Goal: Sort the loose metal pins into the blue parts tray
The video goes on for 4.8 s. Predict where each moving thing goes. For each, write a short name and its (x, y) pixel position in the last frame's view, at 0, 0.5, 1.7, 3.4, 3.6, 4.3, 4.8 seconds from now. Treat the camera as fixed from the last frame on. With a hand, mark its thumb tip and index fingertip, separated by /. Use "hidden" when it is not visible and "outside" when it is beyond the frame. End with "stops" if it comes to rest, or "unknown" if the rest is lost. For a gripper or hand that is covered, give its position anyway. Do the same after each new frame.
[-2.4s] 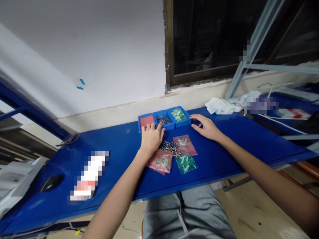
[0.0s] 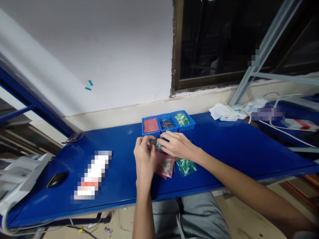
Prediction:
green plastic bag of small parts: (156, 145) (174, 124) (175, 127) (183, 120) stops
left hand: (152, 142)/(155, 139) (170, 130)/(173, 120) (172, 132)/(174, 121) (180, 120)/(184, 118) (182, 123)/(184, 122) (138, 158)/(138, 155) (141, 153)/(144, 149)
right hand: (164, 146)/(159, 144) (174, 126)/(175, 129) (177, 127)/(175, 122) (189, 121)/(186, 119) (187, 120)/(184, 120) unknown

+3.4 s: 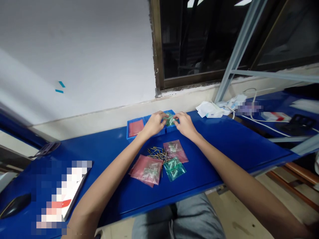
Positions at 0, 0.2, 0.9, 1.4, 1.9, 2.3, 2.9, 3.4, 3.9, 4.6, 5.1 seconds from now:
thin metal pin: (133, 152) (133, 152) (133, 152) (131, 152) (146, 138) (158, 127) (158, 130) (160, 128) (157, 131) stops
left hand: (167, 119)/(171, 117) (169, 123)/(171, 122) (120, 166)/(122, 162) (124, 159)/(129, 155) (135, 148)/(139, 148) (155, 129)/(159, 125) (156, 132)/(159, 130) (157, 129)/(159, 125) (156, 128)/(153, 128) (157, 132)/(159, 128) (157, 132)/(160, 129)

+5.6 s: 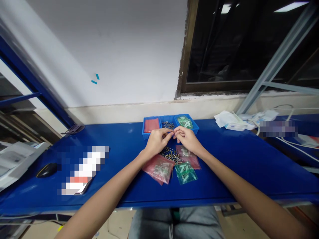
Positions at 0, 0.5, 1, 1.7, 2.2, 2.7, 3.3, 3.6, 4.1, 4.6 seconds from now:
left hand: (173, 133)/(176, 133) (170, 131)/(171, 128) (166, 132)/(170, 129) (165, 141)/(167, 142) (166, 142)/(167, 143) (167, 141)/(168, 140) (167, 139)/(167, 139) (167, 139)/(171, 135) (168, 140)/(168, 138) (166, 136)/(168, 134)
right hand: (175, 134)/(174, 135) (175, 128)/(173, 131) (175, 132)/(172, 132) (171, 147)/(171, 149) (172, 146)/(172, 149) (171, 142)/(170, 145) (172, 140)/(172, 142) (172, 139)/(173, 142) (172, 138)/(172, 141) (171, 139)/(170, 138)

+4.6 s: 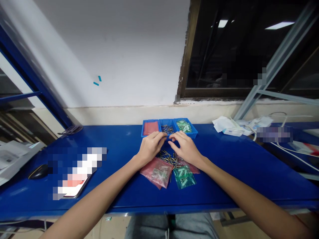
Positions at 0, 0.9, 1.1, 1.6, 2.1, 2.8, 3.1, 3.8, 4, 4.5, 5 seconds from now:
left hand: (166, 138)/(167, 136) (168, 140)/(170, 139) (168, 140)/(170, 137) (168, 138)/(169, 140) (168, 142)/(171, 138) (163, 145)/(169, 147) (165, 146)/(169, 147) (168, 146)/(167, 145) (170, 147)/(167, 146) (167, 140)/(167, 141) (168, 141)/(168, 141)
right hand: (170, 141)/(169, 141) (171, 140)/(171, 142) (171, 139)/(170, 142) (169, 143)/(168, 145) (170, 140)/(170, 143) (174, 144)/(171, 145) (177, 143)/(173, 143) (175, 142)/(170, 142) (171, 143)/(169, 144) (172, 141)/(170, 146) (169, 140)/(171, 147)

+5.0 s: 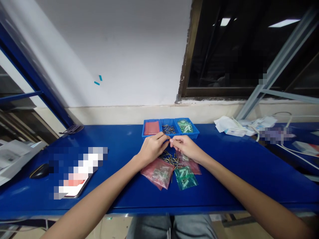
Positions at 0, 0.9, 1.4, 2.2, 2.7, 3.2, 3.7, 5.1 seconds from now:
left hand: (169, 141)/(169, 141) (169, 141)/(171, 139) (170, 138)/(168, 135) (165, 149)/(169, 148) (164, 152)/(167, 153) (164, 152)/(166, 152) (164, 152)/(165, 151) (168, 141)/(168, 140)
right hand: (170, 140)/(172, 148) (172, 139)/(170, 143) (171, 140)/(170, 143) (172, 144)/(170, 144) (172, 144)/(172, 145) (172, 144)/(173, 147) (170, 149)/(171, 150) (170, 141)/(172, 148)

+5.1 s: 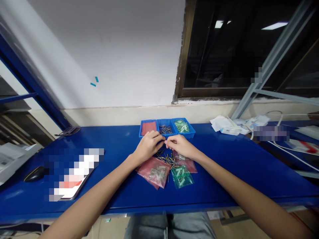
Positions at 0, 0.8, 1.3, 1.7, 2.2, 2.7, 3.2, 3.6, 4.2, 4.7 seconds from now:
left hand: (164, 141)/(164, 140) (165, 140)/(167, 138) (164, 142)/(166, 141) (164, 141)/(167, 138) (164, 140)/(167, 137) (164, 140)/(166, 138) (164, 142)/(166, 140) (165, 139)/(166, 138) (163, 134)/(162, 130) (163, 141)/(166, 140)
right hand: (167, 141)/(168, 148) (165, 142)/(166, 147) (167, 140)/(170, 148) (166, 142)/(164, 142) (166, 141)/(167, 146) (167, 138)/(167, 141) (168, 138)/(168, 143) (166, 141)/(164, 143) (172, 131)/(170, 132) (173, 131)/(172, 132)

